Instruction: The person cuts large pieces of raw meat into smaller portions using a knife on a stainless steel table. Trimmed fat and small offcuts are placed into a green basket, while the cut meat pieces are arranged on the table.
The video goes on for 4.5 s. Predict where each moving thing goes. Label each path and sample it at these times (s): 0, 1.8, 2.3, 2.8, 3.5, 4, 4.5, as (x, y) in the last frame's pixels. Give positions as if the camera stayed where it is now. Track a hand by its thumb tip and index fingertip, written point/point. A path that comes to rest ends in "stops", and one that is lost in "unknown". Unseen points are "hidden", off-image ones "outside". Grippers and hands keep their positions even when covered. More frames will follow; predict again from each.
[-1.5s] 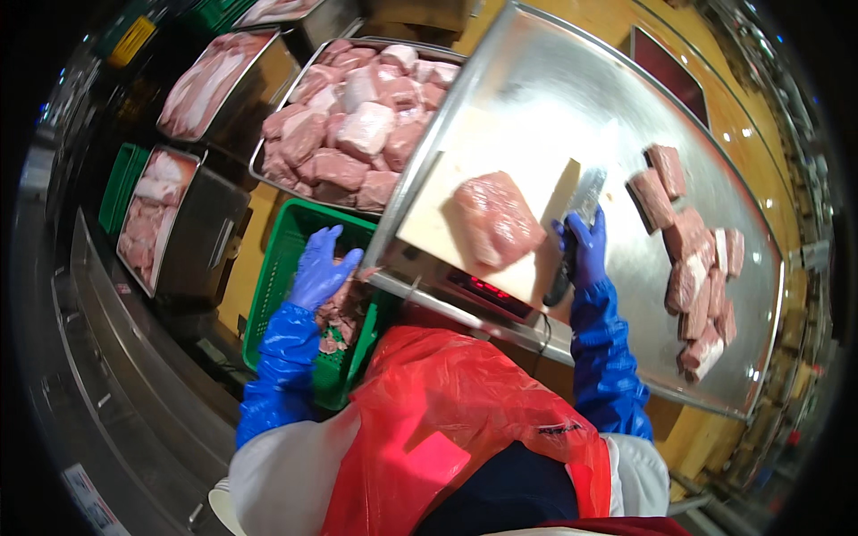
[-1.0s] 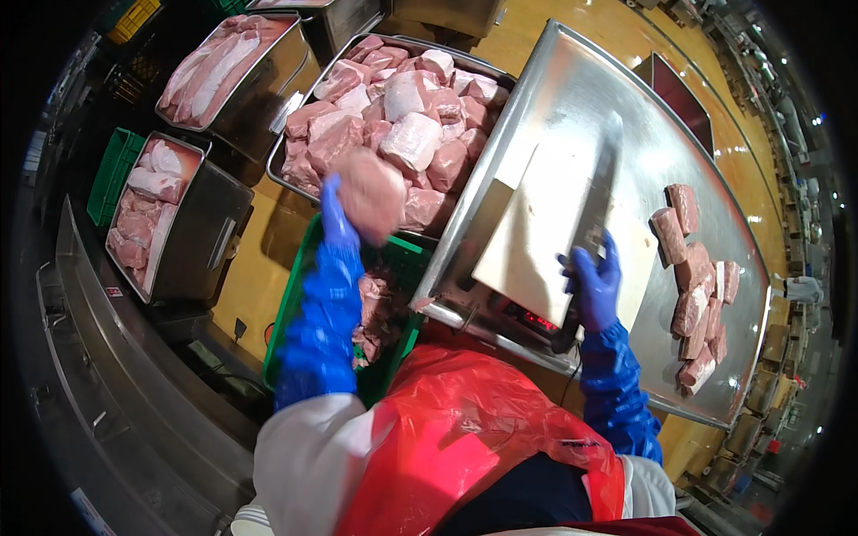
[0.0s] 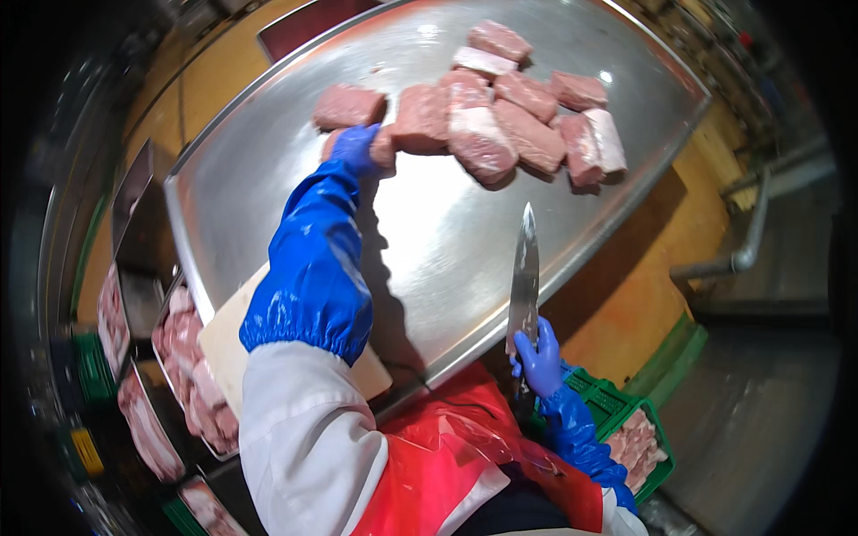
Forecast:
large black-handled knife: (524, 295) (239, 398) (364, 378) (266, 396) (360, 378) (302, 363) (287, 315)
rectangular pork loin piece: (359, 147) (211, 480) (211, 480) (211, 480) (211, 480) (211, 480) (229, 424)
left hand: (370, 159)/(368, 127) (297, 412)/(281, 410) (304, 406)/(282, 404) (310, 411)/(302, 415) (290, 408)/(268, 406) (263, 407)/(256, 406) (235, 358)/(220, 342)
right hand: (514, 335)/(517, 321) (294, 395)/(251, 379) (424, 372)/(373, 369) (334, 385)/(288, 387) (425, 370)/(361, 364) (348, 389)/(315, 345) (287, 349)/(281, 293)

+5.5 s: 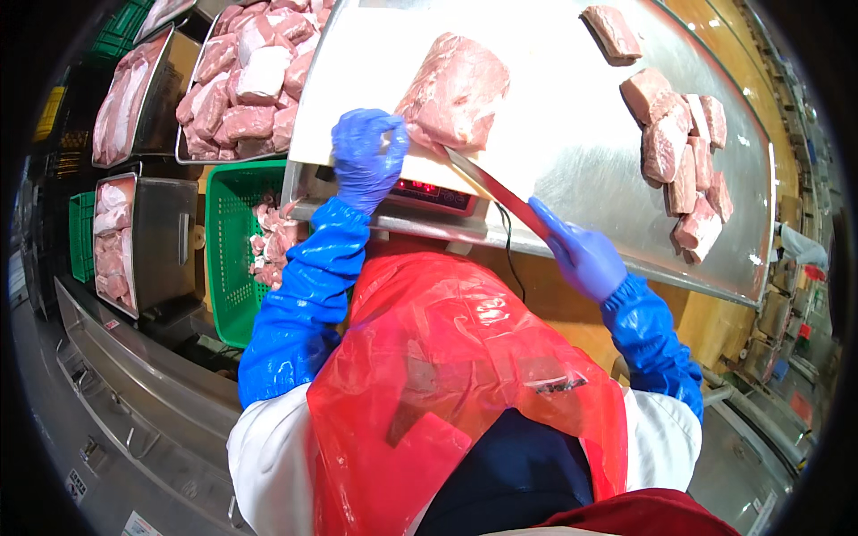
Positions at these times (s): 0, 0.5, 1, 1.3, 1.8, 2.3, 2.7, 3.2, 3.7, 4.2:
large black-handled knife: (505, 197) (424, 121) (397, 58) (421, 142) (543, 120) (491, 83) (394, 61) (507, 177) (455, 179) (409, 132)
rectangular pork loin piece: (454, 94) (454, 86) (463, 89) (460, 91) (460, 91) (421, 102) (430, 71) (425, 82) (432, 79) (432, 79)
thin strip of pork trimming: hidden hidden hidden hidden hidden hidden hidden (384, 120) (365, 114) (329, 69)
left hand: (397, 130)/(394, 119) (393, 131)/(391, 128) (396, 125)/(390, 117) (380, 145)/(362, 147) (412, 144)/(420, 120) (409, 117)/(375, 77) (396, 131)/(392, 119) (386, 134)/(381, 124) (356, 114)/(351, 111) (322, 70)/(324, 71)
right hand: (555, 242)/(539, 201) (472, 189)/(462, 132) (413, 143)/(421, 79) (443, 219)/(436, 151) (527, 149)/(565, 115) (492, 66)/(524, 50) (430, 122)/(425, 70) (556, 231)/(532, 186) (509, 246)/(472, 187) (451, 211)/(426, 144)

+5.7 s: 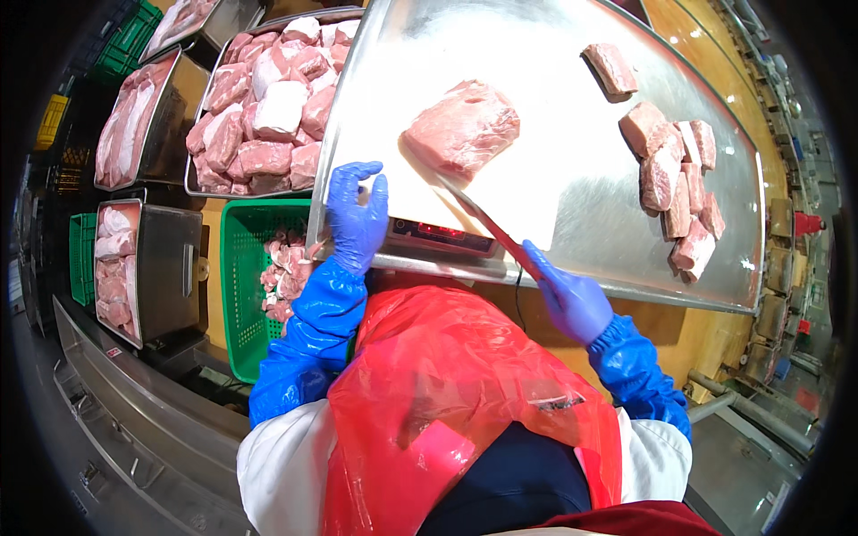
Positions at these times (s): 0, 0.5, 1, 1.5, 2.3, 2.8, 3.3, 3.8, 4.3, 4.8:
large black-handled knife: (496, 232) (442, 156) (527, 178) (417, 115) (455, 152) (496, 184) (451, 142) (418, 156) (489, 95) (522, 89)
rectangular pork loin piece: (463, 130) (463, 130) (475, 132) (473, 118) (473, 118) (473, 118) (473, 118) (473, 118) (432, 136) (451, 128)
small pork scrap: hidden hidden hidden (432, 150) (413, 152) (432, 165) (291, 264) hidden hidden hidden
left hand: (387, 173)/(384, 161) (360, 153)/(357, 144) (450, 158)/(441, 143) (418, 146)/(413, 146) (375, 163)/(367, 159) (433, 165)/(428, 161) (301, 260)/(283, 242) (291, 211)/(282, 200) (417, 151)/(387, 122) (401, 140)/(387, 119)
right hand: (544, 279)/(530, 236) (484, 218)/(474, 164) (567, 258)/(566, 205) (460, 178)/(444, 122) (525, 209)/(488, 159) (545, 229)/(510, 182) (498, 202)/(478, 140) (465, 221)/(455, 160) (493, 78)/(507, 61) (512, 116)/(538, 81)

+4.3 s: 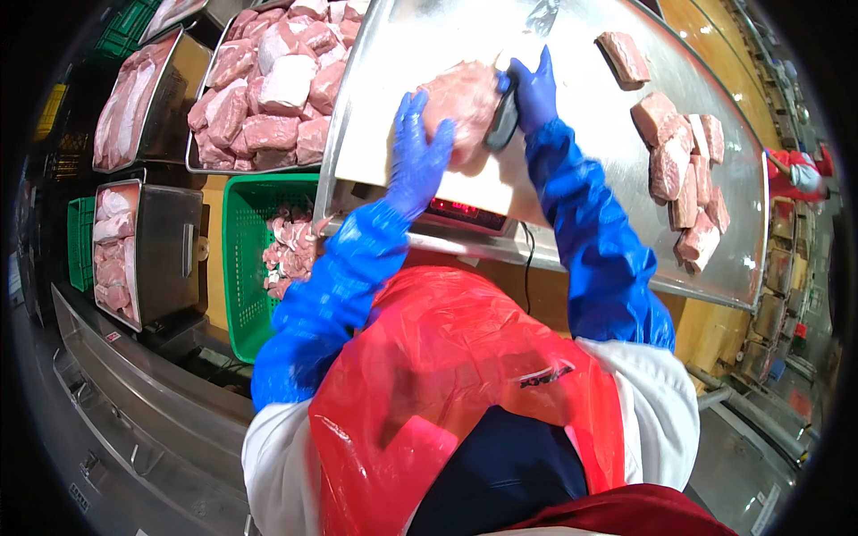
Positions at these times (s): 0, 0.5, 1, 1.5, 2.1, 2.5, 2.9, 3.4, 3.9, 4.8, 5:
large black-handled knife: (516, 78) (552, 74) (483, 147) (518, 120) (510, 188) (573, 116) (563, 101) (427, 68) (586, 108) (647, 296) (654, 247)
rectangular pork loin piece: (459, 111) (479, 105) (492, 104) (473, 105) (484, 110) (484, 110) (484, 115) (367, 130) (254, 41) hidden hidden
tapered pork piece with fat side: (668, 169) (668, 169) (668, 169) (668, 169) (668, 169) (668, 169) (668, 169) (668, 169) (668, 169) (676, 183) (635, 190)
left hand: (443, 124)/(413, 94) (427, 112)/(412, 91) (453, 132)/(451, 126) (438, 117)/(426, 110) (400, 118)/(390, 118) (307, 191)/(298, 175) (413, 72)/(423, 64) (317, 135)/(334, 120) (254, 59)/(249, 56) (662, 193)/(671, 168) (638, 183)/(633, 158)
right hand: (523, 61)/(536, 46) (540, 99)/(567, 69) (520, 212)/(516, 157) (540, 200)/(548, 143) (550, 254)/(523, 197) (564, 116)/(567, 100) (552, 106)/(552, 93) (424, 95)/(428, 76) (577, 145)/(580, 131) (639, 296)/(642, 292) (648, 251)/(648, 246)

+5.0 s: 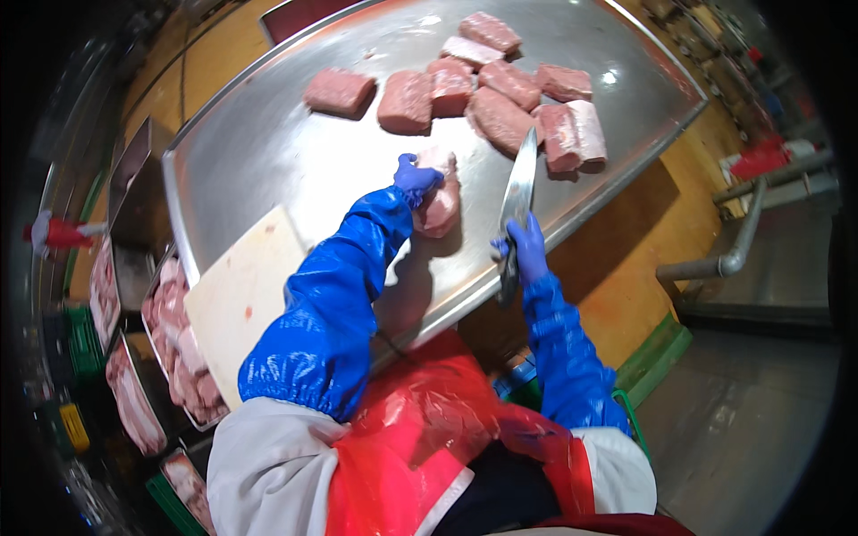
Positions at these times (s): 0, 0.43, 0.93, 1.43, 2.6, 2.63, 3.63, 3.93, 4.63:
large black-handled knife: (515, 208) (246, 241) (301, 291) (329, 343) (329, 343) (329, 343) (329, 343) (329, 343) (303, 289)
tapered pork piece with fat side: (434, 194) (258, 324) (245, 337) (245, 337) hidden hidden hidden hidden (237, 334)
small rectangular pork piece: (338, 91) (338, 91) (338, 91) (338, 91) (393, 123) (392, 129) (355, 244) stops
oblong fat-streaked pork piece: (491, 32) (491, 32) (491, 32) (491, 32) (524, 39) (519, 40) (433, 141) (429, 164) (376, 153)
pork piece with white fat band: (571, 135) (571, 135) (571, 135) (571, 135) hidden hidden (557, 146) (543, 141) (510, 174)
left hand: (444, 176)/(424, 158) (257, 302)/(238, 274) (198, 332)/(183, 314) (300, 151)/(301, 131) (396, 114)/(400, 101) (405, 117)/(412, 104) (443, 121)/(430, 112) (439, 156)/(425, 143) (249, 348)/(219, 319)
right hand: (508, 222)/(508, 215) (259, 272)/(258, 253) (312, 297)/(320, 277) (450, 165)/(455, 147) (499, 38)/(508, 22) (508, 30)/(520, 13) (560, 122)/(577, 114) (543, 128)/(559, 116) (358, 303)/(352, 268)

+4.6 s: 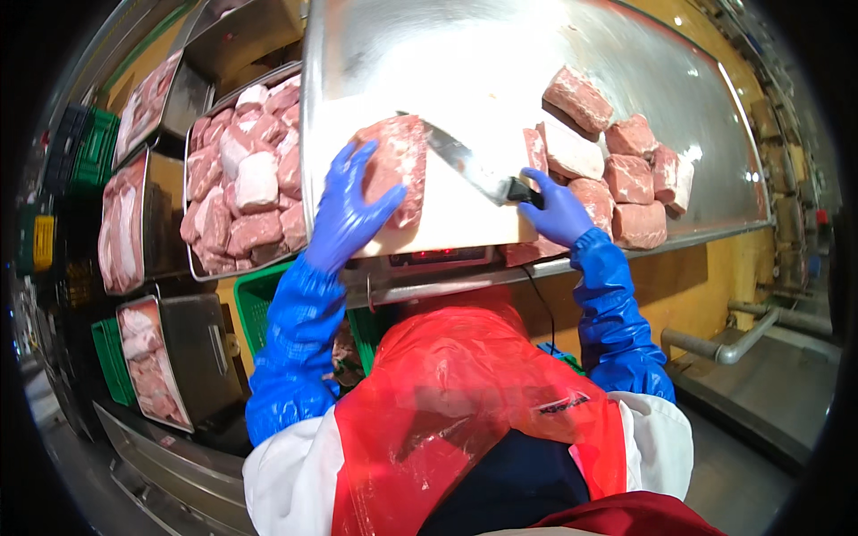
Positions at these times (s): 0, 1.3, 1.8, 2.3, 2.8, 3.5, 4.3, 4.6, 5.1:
large black-handled knife: (472, 166) (398, 152) (466, 219) (377, 168) (480, 139) (475, 248) (474, 155) (448, 137) (382, 154)
tapered pork piece with fat side: (391, 170) (417, 154) (417, 154) (417, 154) (416, 159) (418, 162) (416, 160) (398, 159) (423, 150)
left hand: (398, 192)/(370, 145) (379, 226)/(371, 218) (382, 230)/(375, 226) (383, 206)/(379, 205) (416, 222)/(414, 203) (383, 215)/(380, 208) (390, 233)/(378, 193) (395, 207)/(390, 201) (403, 231)/(401, 220)
right hand: (525, 205)/(528, 173) (433, 190)/(420, 143) (519, 245)/(486, 213) (432, 219)/(403, 174) (490, 206)/(501, 157) (550, 295)/(510, 252) (480, 224)/(490, 174) (453, 179)/(461, 129) (423, 200)/(403, 156)

